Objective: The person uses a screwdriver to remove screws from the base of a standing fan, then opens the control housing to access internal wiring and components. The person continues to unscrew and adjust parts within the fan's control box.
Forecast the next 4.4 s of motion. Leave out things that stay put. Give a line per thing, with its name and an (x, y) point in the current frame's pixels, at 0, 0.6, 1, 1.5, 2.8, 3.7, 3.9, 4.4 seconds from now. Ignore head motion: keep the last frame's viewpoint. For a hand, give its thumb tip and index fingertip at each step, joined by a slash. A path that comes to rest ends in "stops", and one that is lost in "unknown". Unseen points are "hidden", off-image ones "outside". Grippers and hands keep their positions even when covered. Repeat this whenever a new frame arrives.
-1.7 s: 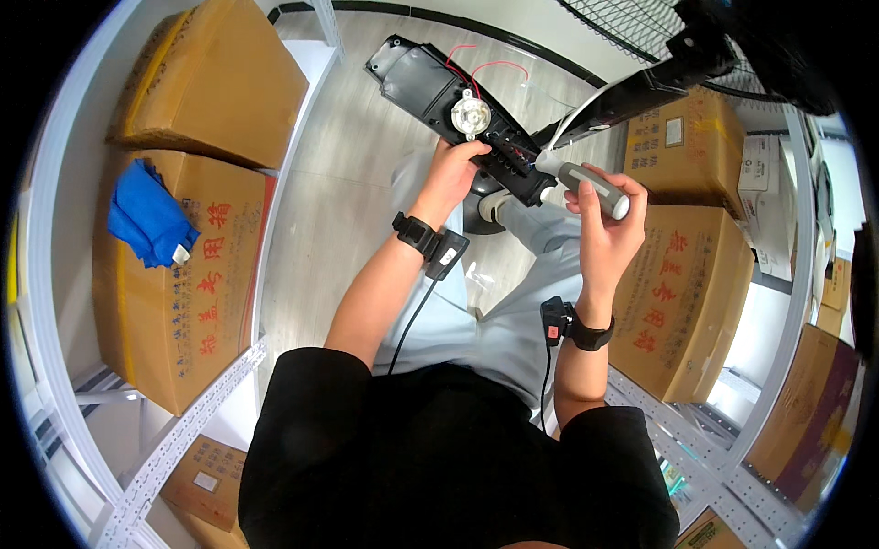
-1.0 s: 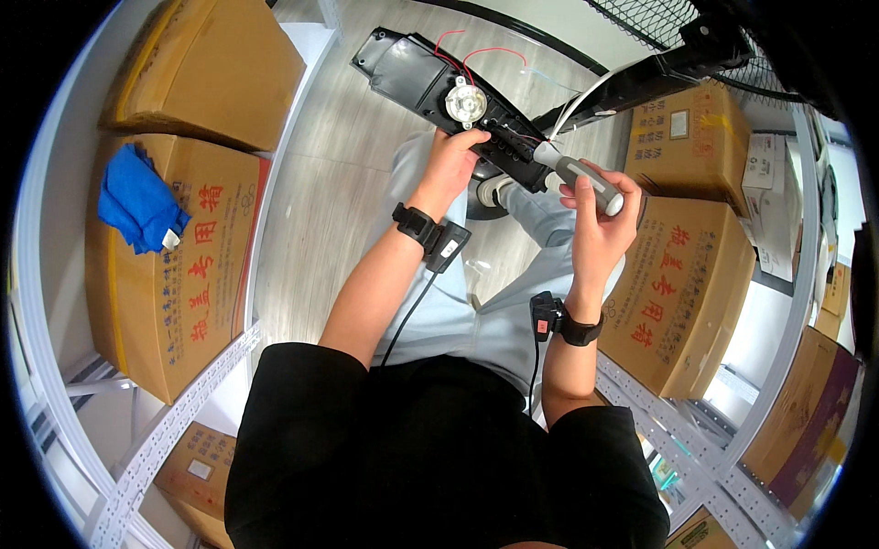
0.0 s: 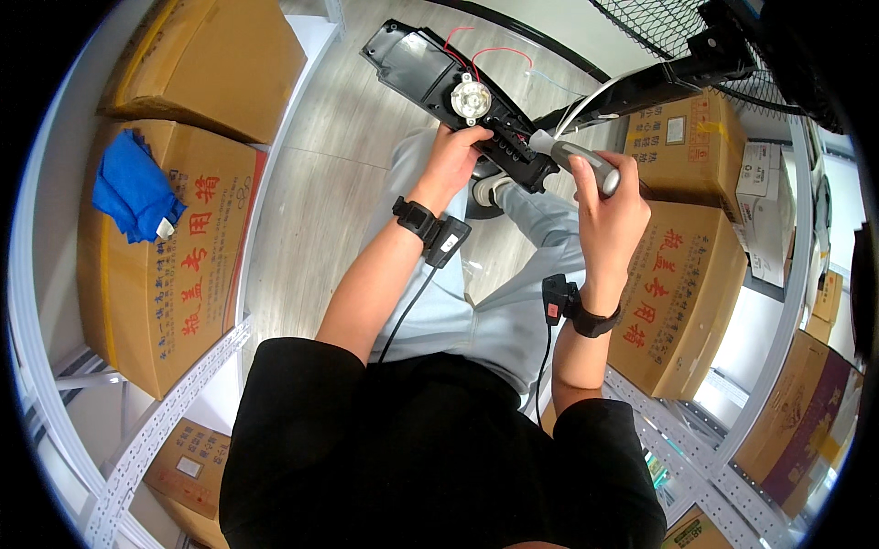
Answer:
gray-handled screwdriver: (562, 152) (562, 149) (565, 143) (564, 136) stops
right hand: (570, 160)/(597, 160) (570, 161)/(589, 151) (577, 149)/(596, 141) (571, 140)/(599, 119) (575, 133)/(592, 113) (572, 130)/(603, 111) (573, 134)/(599, 110) (573, 131)/(599, 121)

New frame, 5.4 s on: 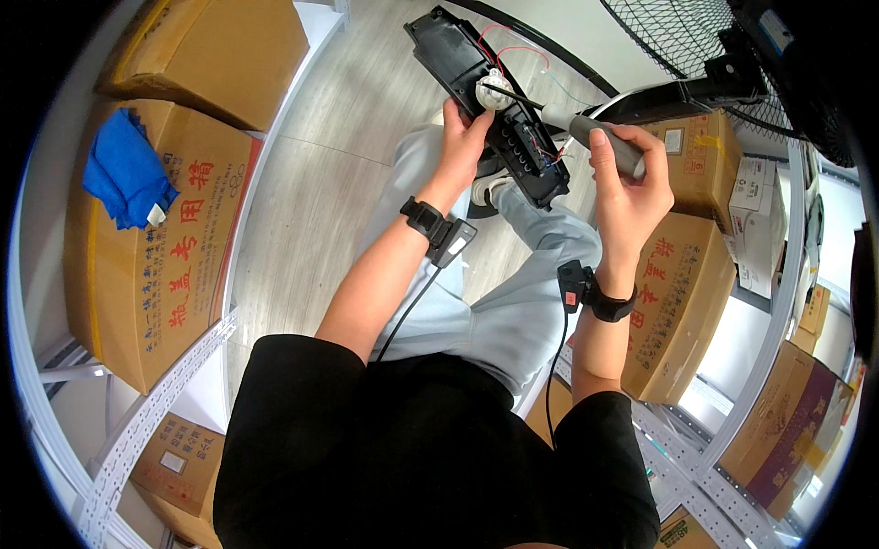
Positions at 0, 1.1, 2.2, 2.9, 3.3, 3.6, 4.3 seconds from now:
gray-handled screwdriver: (591, 135) (578, 129) (563, 118) (554, 124) (555, 128) (555, 128) (608, 172)
black fan control housing with wires: (489, 104) (495, 112) (473, 97) (481, 111) stops
left hand: (492, 113)/(474, 92) (493, 122)/(477, 88) (471, 106)/(407, 65) (460, 98)/(449, 72) (462, 101)/(458, 88) (462, 99)/(462, 90) (457, 95)/(422, 66)
right hand: (596, 133)/(614, 132) (579, 128)/(598, 126) (577, 124)/(595, 122) (567, 128)/(584, 124) (567, 133)/(586, 128) (569, 134)/(589, 129) (622, 184)/(640, 181)

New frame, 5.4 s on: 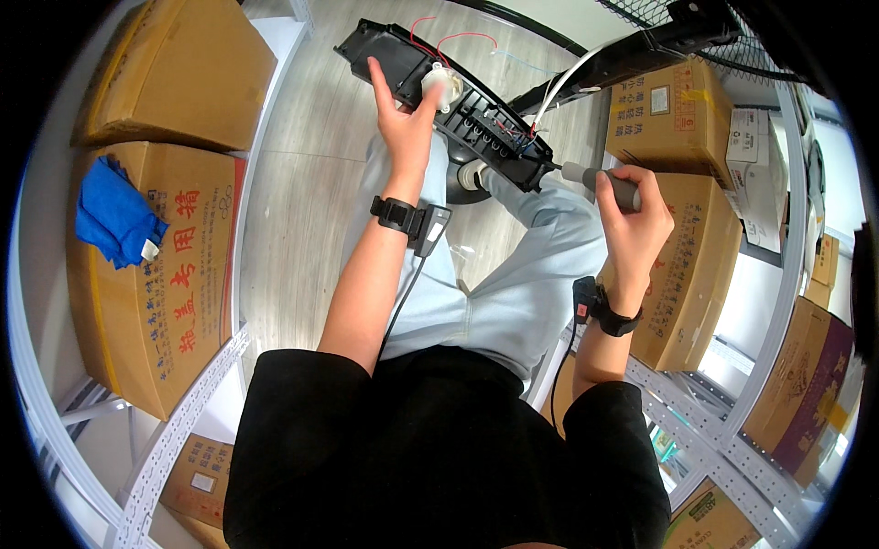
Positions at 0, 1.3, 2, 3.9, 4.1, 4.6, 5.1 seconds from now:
gray-handled screwdriver: (589, 178) (585, 166) (585, 162) (584, 160) (589, 164) (585, 156) (589, 163)
right hand: (604, 176)/(618, 177) (589, 175)/(604, 153) (596, 164)/(609, 150) (594, 159)/(614, 140) (597, 164)/(617, 144) (594, 161)/(616, 143) (601, 159)/(621, 149)

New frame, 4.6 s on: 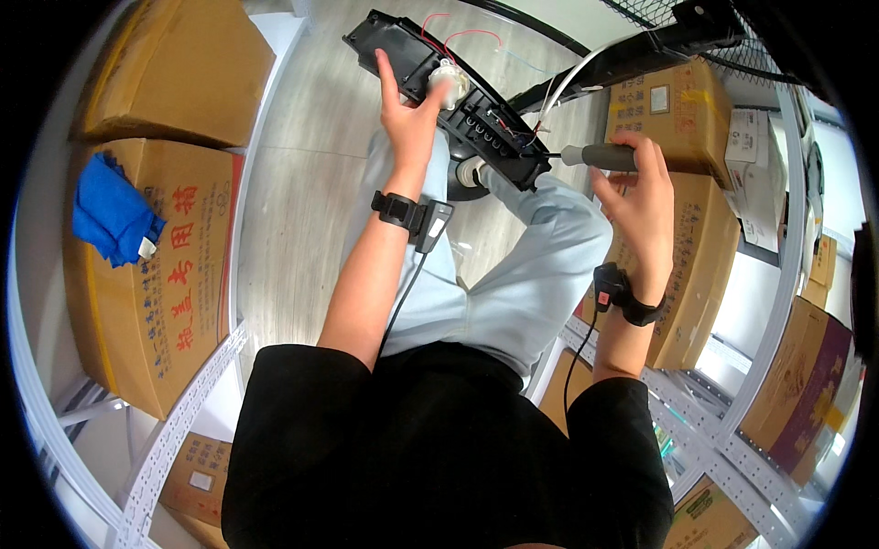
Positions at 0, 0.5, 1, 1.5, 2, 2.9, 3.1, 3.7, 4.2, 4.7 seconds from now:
gray-handled screwdriver: (588, 155) (592, 162) (611, 167) (598, 166) (588, 165) (598, 167) (605, 168) (546, 155) (536, 154) (526, 140)
right hand: (597, 160)/(619, 142) (604, 158)/(623, 148) (629, 170)/(641, 163) (613, 167)/(625, 160) (603, 166)/(617, 149) (609, 170)/(632, 161) (617, 169)/(641, 158) (537, 161)/(550, 152) (532, 161)/(539, 150) (519, 151)/(527, 132)

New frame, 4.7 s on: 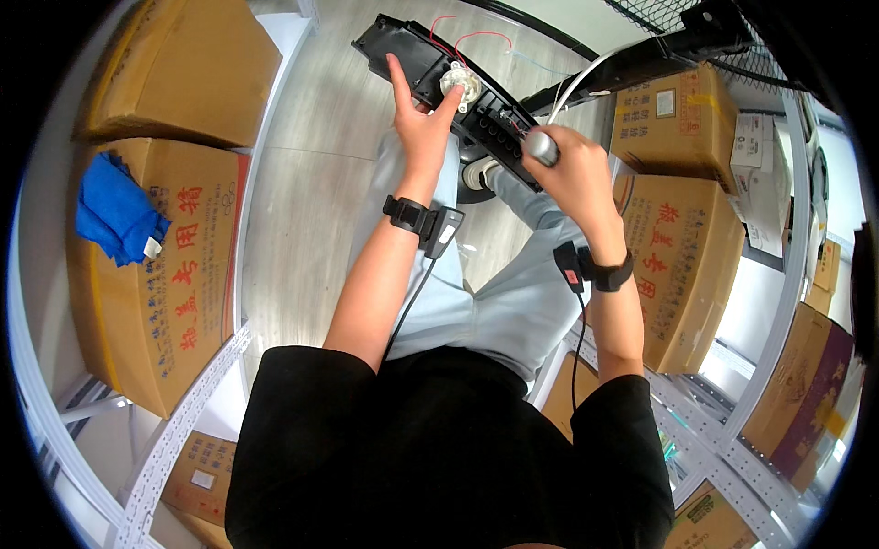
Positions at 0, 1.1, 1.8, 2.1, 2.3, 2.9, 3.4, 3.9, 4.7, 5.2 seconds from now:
gray-handled screwdriver: (536, 144) (587, 98) (543, 109) (538, 105) (538, 101) (525, 89) (539, 94) (526, 93) (523, 89) (534, 90)
right hand: (528, 156)/(537, 136) (580, 82)/(599, 74) (542, 95)/(559, 92) (536, 92)/(557, 88) (535, 83)/(576, 75) (535, 98)/(544, 75) (551, 95)/(561, 68) (528, 101)/(529, 60) (529, 97)/(544, 62) (547, 93)/(570, 62)

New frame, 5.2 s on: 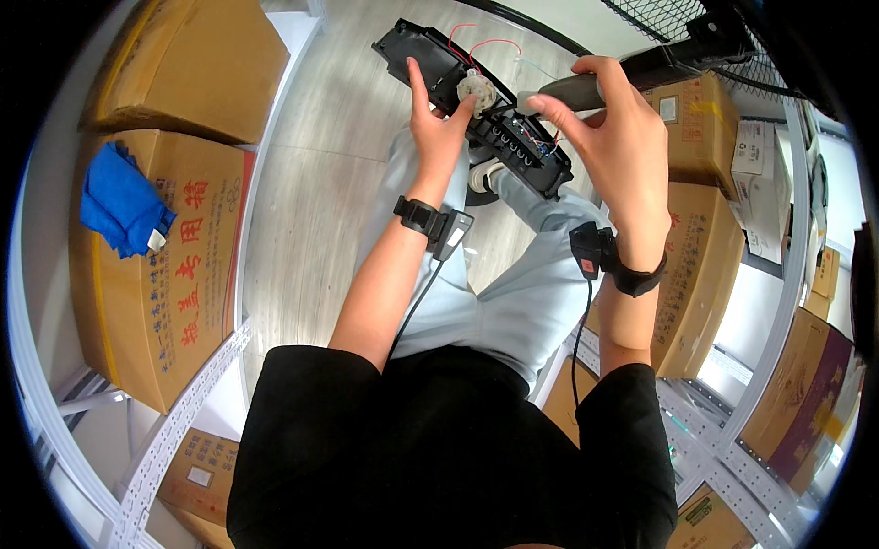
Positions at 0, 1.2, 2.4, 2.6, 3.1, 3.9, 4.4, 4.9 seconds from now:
gray-handled screwdriver: (547, 97) (553, 89) (555, 81) (555, 80) (551, 76) (545, 71) (548, 66) (551, 62)
left hand: (476, 101)/(409, 58) (469, 93)/(437, 66) (446, 88)/(425, 64) (456, 88)/(427, 64) (476, 95)/(430, 63) (476, 96)/(439, 66) stops
right hand: (560, 101)/(582, 72) (568, 87)/(591, 79) (569, 77)/(592, 71) (568, 76)/(591, 70) (562, 67)/(591, 65) (546, 64)/(585, 60) (550, 53)/(588, 50) (555, 49)/(584, 41)

